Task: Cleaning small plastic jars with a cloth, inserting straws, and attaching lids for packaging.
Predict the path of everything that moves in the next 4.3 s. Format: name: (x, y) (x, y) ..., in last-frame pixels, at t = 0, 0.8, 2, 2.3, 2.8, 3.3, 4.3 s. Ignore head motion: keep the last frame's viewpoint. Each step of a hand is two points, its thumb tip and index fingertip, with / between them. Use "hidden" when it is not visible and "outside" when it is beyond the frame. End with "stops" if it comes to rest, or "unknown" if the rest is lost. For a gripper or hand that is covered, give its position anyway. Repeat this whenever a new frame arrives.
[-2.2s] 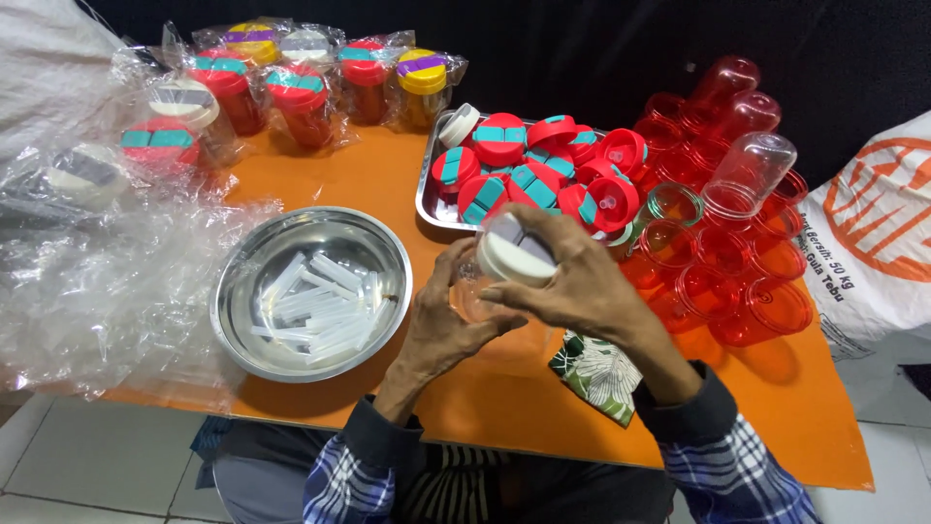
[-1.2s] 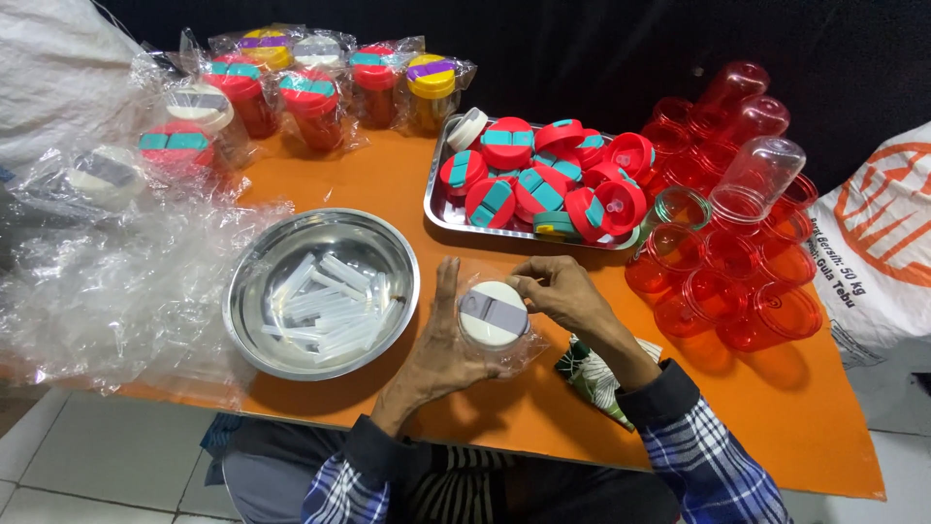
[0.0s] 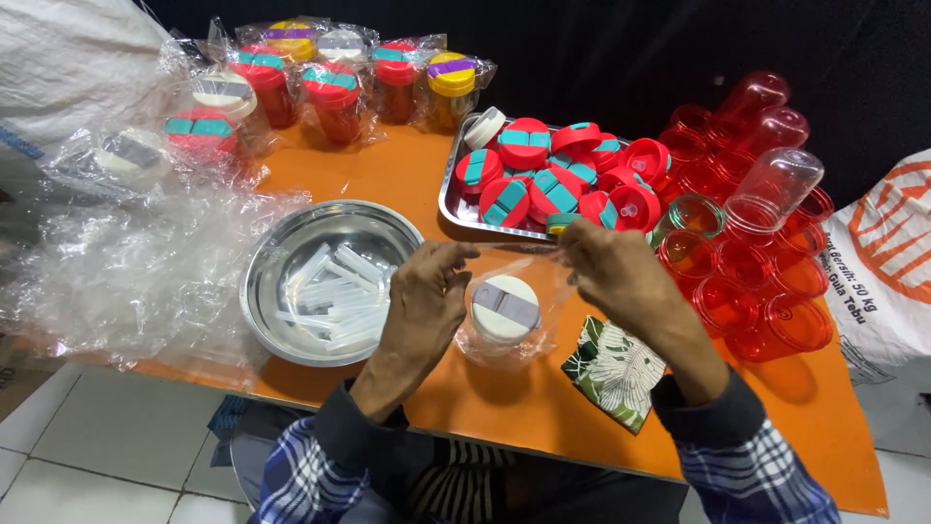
left hand: (465, 275)/(480, 253) (502, 367)/(442, 273) (514, 370)/(456, 296) (487, 360)/(449, 298) (464, 295)/(466, 283) (464, 277)/(462, 279) (502, 335)/(485, 261)
right hand: (568, 270)/(559, 250) (529, 279)/(535, 270) (518, 331)/(525, 314) (542, 295)/(539, 255) (587, 278)/(571, 273) (598, 284)/(578, 273) (537, 356)/(557, 228)

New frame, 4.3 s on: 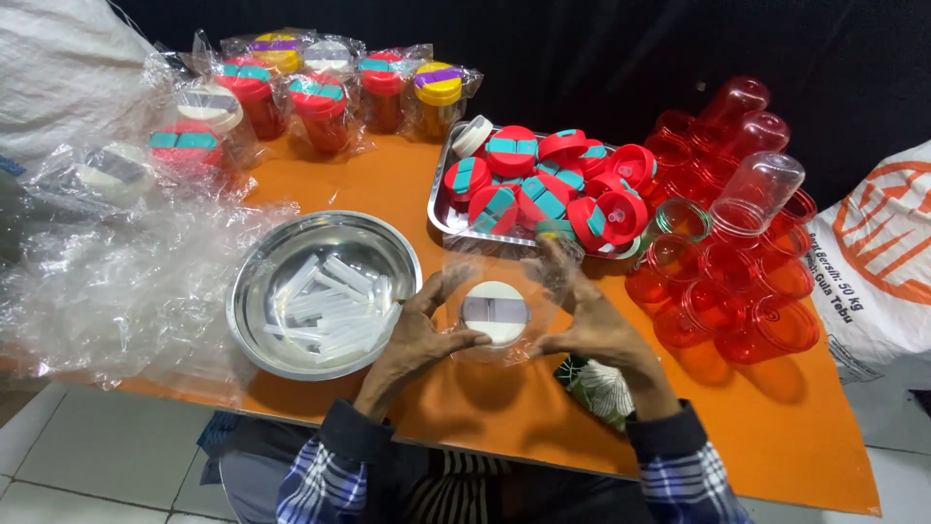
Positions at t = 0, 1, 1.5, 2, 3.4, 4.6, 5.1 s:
clear plastic bag: (496, 304) (496, 308) (491, 312) (493, 329) (499, 331) (484, 324) (482, 320)
left hand: (489, 342)/(471, 269) (476, 305)/(465, 277) (474, 309)/(472, 300) (439, 308)/(462, 317) (474, 358)/(479, 292) (475, 368)/(450, 271) (452, 342)/(453, 333)
right hand: (524, 363)/(542, 235) (520, 319)/(519, 284) (524, 312)/(519, 306) (543, 322)/(529, 326) (531, 359)/(524, 356) (475, 353)/(501, 278) (474, 349)/(501, 277)

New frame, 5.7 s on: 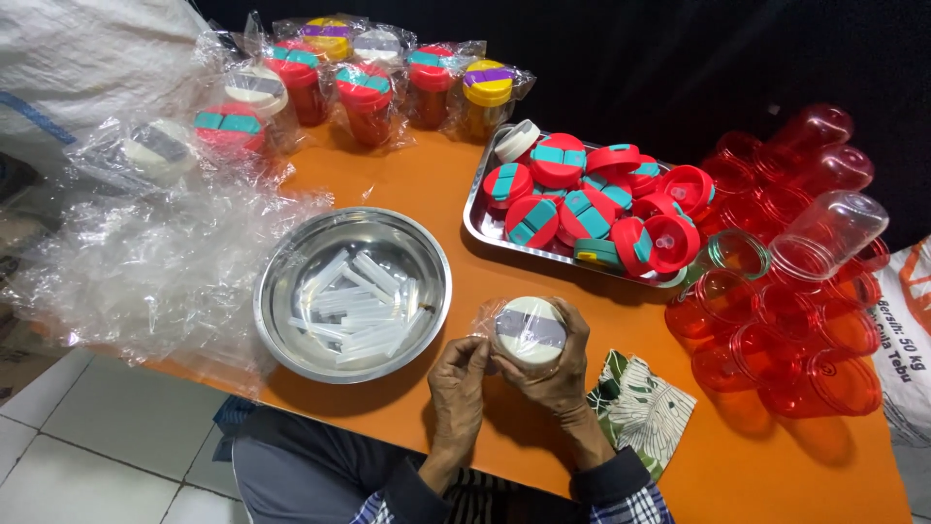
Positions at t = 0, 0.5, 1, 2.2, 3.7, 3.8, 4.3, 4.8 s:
clear jar with white and grey lid: (528, 333) (532, 326) (535, 326) (527, 341) (424, 116) (422, 113) stops
clear plastic bag: (518, 333) (523, 323) (533, 318) (517, 342) (421, 122) (419, 119) stops
left hand: (486, 345)/(490, 345) (530, 393)/(493, 344) (554, 355)/(509, 309) (511, 383)/(520, 297) (359, 127)/(364, 68) (366, 133)/(374, 70) (372, 131)/(380, 87) (377, 144)/(378, 84)
right hand: (497, 357)/(562, 304) (499, 341)/(566, 308) (489, 379)/(571, 341) (514, 403)/(531, 300) (400, 135)/(439, 89) (401, 133)/(437, 88) (416, 134)/(434, 77) (412, 138)/(442, 75)

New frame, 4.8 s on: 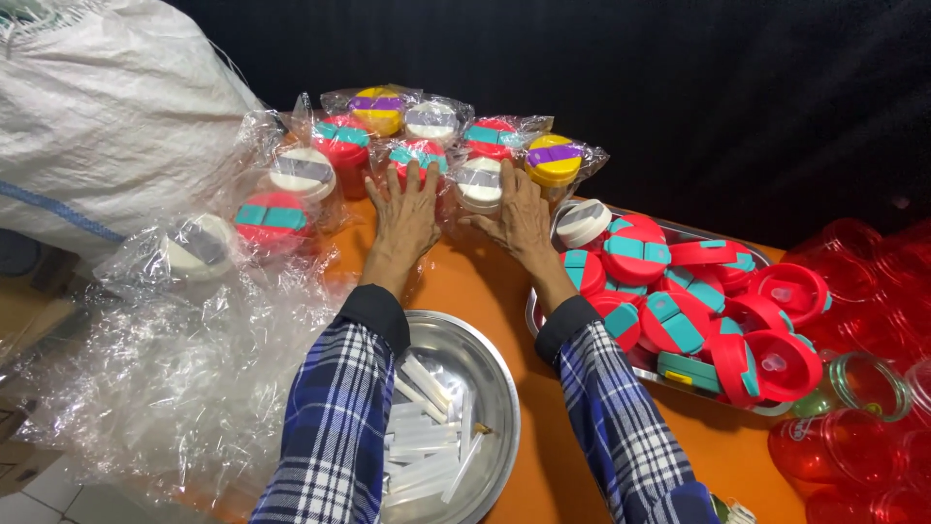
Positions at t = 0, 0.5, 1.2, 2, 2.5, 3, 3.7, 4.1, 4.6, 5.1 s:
clear lidless plastic jar: outside outside outside outside outside outside (836, 492) outside (637, 463) (619, 465)
green and white leaf-print cloth: (735, 514) (735, 514) (735, 514) (735, 514) (735, 514) (735, 514) (735, 514) (735, 514) outside (679, 487)
left hand: (429, 229)/(433, 167) (429, 234)/(431, 161) (459, 245)/(459, 217) (648, 509)/(723, 443) (906, 456)/outside (897, 412)/outside (880, 515)/(848, 426) outside/(690, 496) (607, 446)/(624, 437) (588, 436)/(605, 421)
right hand: (469, 224)/(505, 158) (463, 229)/(511, 157) (491, 249)/(507, 223) (679, 505)/(684, 514) outside outside (798, 519)/(901, 478) outside/(690, 502) outside outside

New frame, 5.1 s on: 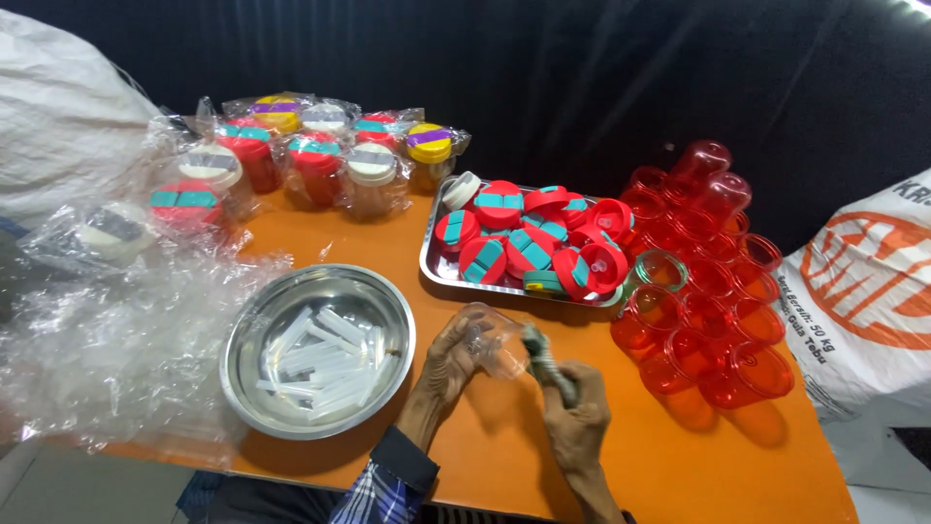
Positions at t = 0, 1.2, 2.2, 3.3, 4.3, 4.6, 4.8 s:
clear lidless plastic jar: (493, 345) (476, 342) (479, 347) (480, 341) (476, 334) (484, 328) (483, 341)
green and white leaf-print cloth: (547, 365) (467, 325) (468, 330) (457, 331) (567, 351) (469, 338) (494, 286)
right hand: (546, 377)/(557, 369) (456, 389)/(459, 330) (454, 398)/(447, 342) (457, 403)/(454, 325) (579, 370)/(571, 369) (471, 387)/(467, 350) (500, 332)/(495, 296)

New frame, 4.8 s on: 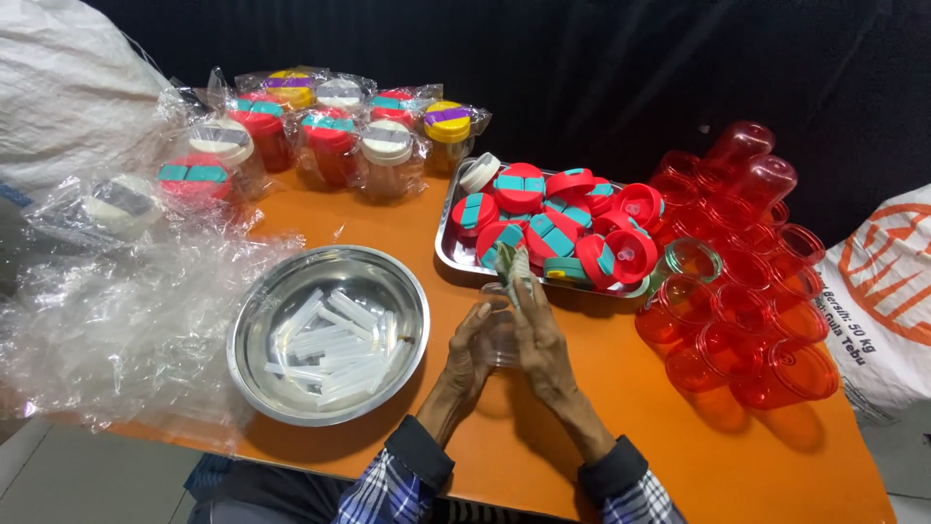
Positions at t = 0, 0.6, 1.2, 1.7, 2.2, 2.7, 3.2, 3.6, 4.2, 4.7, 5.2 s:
clear lidless plastic jar: (499, 326) (495, 317) (499, 317) (495, 318) (501, 324) (507, 325) (506, 324) (508, 322) (505, 320) (514, 328) (517, 342)
green and white leaf-print cloth: (514, 266) (495, 312) (524, 306) (497, 313) (504, 305) (535, 301) (533, 302) (535, 306) (508, 310) (542, 330) (546, 298)
left hand: (485, 306)/(510, 301) (466, 304)/(486, 310) (478, 305)/(500, 305) (480, 309)/(481, 315) (480, 307)/(495, 309) (487, 312)/(511, 311) (486, 309)/(507, 314) (486, 309)/(512, 312) (483, 304)/(508, 304) (493, 314)/(519, 311) (518, 341)/(525, 317)
right hand: (518, 316)/(513, 278) (501, 389)/(495, 327) (520, 346)/(533, 296) (504, 379)/(510, 320) (509, 371)/(510, 314) (530, 350)/(544, 297) (527, 350)/(542, 298) (529, 346)/(545, 296) (505, 349)/(514, 313) (549, 311)/(516, 313) (527, 339)/(547, 294)

